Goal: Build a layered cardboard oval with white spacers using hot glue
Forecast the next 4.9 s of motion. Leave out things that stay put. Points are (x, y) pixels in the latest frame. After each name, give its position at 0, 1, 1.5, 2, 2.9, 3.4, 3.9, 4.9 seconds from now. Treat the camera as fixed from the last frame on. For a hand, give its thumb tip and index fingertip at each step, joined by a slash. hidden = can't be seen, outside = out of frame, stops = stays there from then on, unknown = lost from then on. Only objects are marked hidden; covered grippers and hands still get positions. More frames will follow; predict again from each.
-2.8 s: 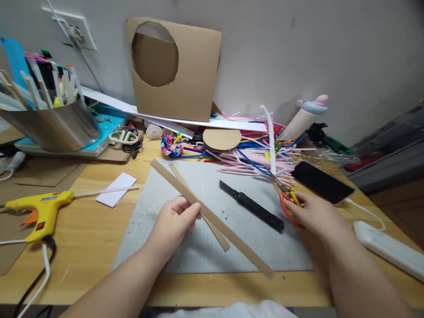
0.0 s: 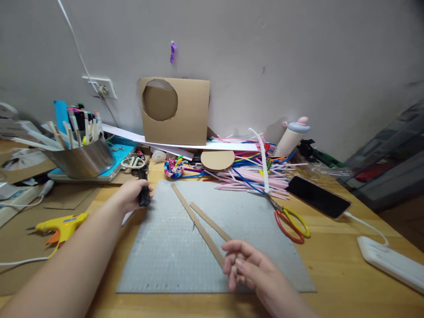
long cardboard strip: (229, 240) (228, 237) (237, 233) (263, 207) (246, 250) (235, 247) (226, 249) (227, 250)
black utility knife: (144, 189) (148, 177) stops
layered cardboard oval with white spacers: (217, 160) (217, 159) (218, 149) (190, 232) (186, 253) (186, 261) (181, 261) (183, 260)
left hand: (147, 172)/(150, 174) (208, 158)/(205, 157) (211, 146)/(212, 150) (166, 222)/(170, 209) (186, 261)/(190, 253) (190, 269)/(187, 249) (194, 264)/(192, 251) (189, 261)/(189, 252)
right hand: (232, 255)/(223, 252) (229, 240)/(221, 227) (242, 237)/(238, 235) (259, 208)/(248, 194) (229, 265)/(197, 249) (236, 257)/(206, 245) (232, 260)/(206, 246) (227, 259)/(204, 250)

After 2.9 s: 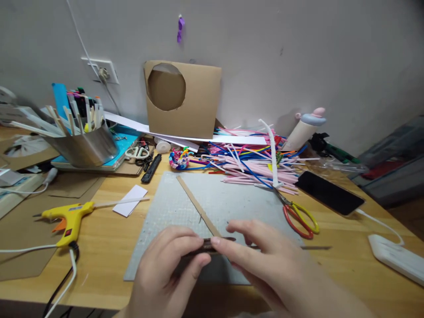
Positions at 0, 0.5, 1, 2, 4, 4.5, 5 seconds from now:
long cardboard strip: (265, 246) (253, 243) (243, 245) (243, 245) (213, 238) (225, 238) hidden
layered cardboard oval with white spacers: (199, 246) (198, 253) (192, 252) (194, 250) (178, 249) (186, 250) (197, 251)
left hand: (199, 255)/(204, 247) (203, 263)/(200, 243) (208, 259)/(205, 245) (202, 255)/(203, 246) (138, 256)/(137, 252) unknown
right hand: (246, 260)/(211, 244) (251, 252)/(222, 240) (248, 256)/(222, 241) (243, 254)/(219, 244) (262, 237)/(250, 218) (306, 215)/(285, 210) unknown

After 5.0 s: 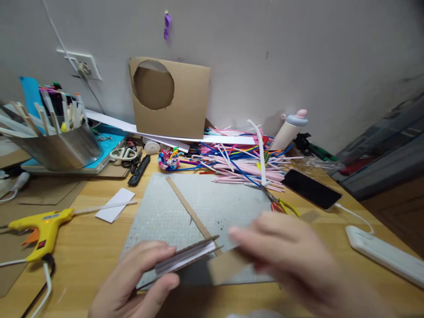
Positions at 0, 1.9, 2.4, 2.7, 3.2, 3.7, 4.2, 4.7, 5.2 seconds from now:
long cardboard strip: hidden (252, 261) (249, 259) (245, 259) (214, 254) (221, 247) (227, 247) (267, 227) (266, 226)
layered cardboard oval with white spacers: (180, 260) hidden hidden hidden (185, 268) (184, 257) (182, 259) (186, 256) (187, 265)

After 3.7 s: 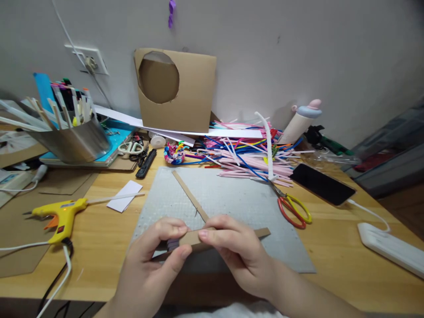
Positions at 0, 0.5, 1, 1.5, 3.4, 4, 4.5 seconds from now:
long cardboard strip: (225, 237) (231, 237) (273, 220) (267, 216) stops
layered cardboard oval with white spacers: (189, 245) (187, 246) (191, 244) (191, 252) (195, 252) (225, 220) (219, 244)
yellow hot glue gun: (62, 214) (62, 214) (62, 214) (62, 214) (2, 238) (156, 190) (156, 218)
left hand: (182, 245)/(183, 238) (185, 246)/(187, 236) (182, 249)/(183, 238) (94, 205)/(71, 201) outside/(11, 253) (160, 209)/(161, 202) (156, 229)/(162, 230)
right hand: (222, 245)/(199, 239) (228, 247)/(201, 241) (233, 201)/(225, 197) (216, 257)/(203, 238) (218, 254)/(205, 238) (242, 223)/(237, 204) (239, 245)/(238, 224)

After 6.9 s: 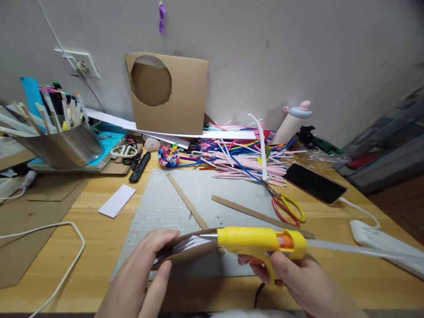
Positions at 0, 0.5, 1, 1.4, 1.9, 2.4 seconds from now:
layered cardboard oval with white spacers: (185, 248) (196, 250) (190, 259) (184, 258) stops
yellow hot glue gun: (260, 245) (267, 235) (263, 249) (257, 252) stops
left hand: (165, 263)/(176, 236) (190, 256)/(195, 242) (199, 267)/(196, 251) (199, 277)/(194, 252) (197, 261)/(190, 248) (197, 266)/(188, 249)
right hand: (264, 250)/(246, 257) (278, 236)/(254, 248) (264, 251)/(247, 254) (261, 256)/(241, 246) (257, 251)/(241, 246) (259, 250)/(250, 262)

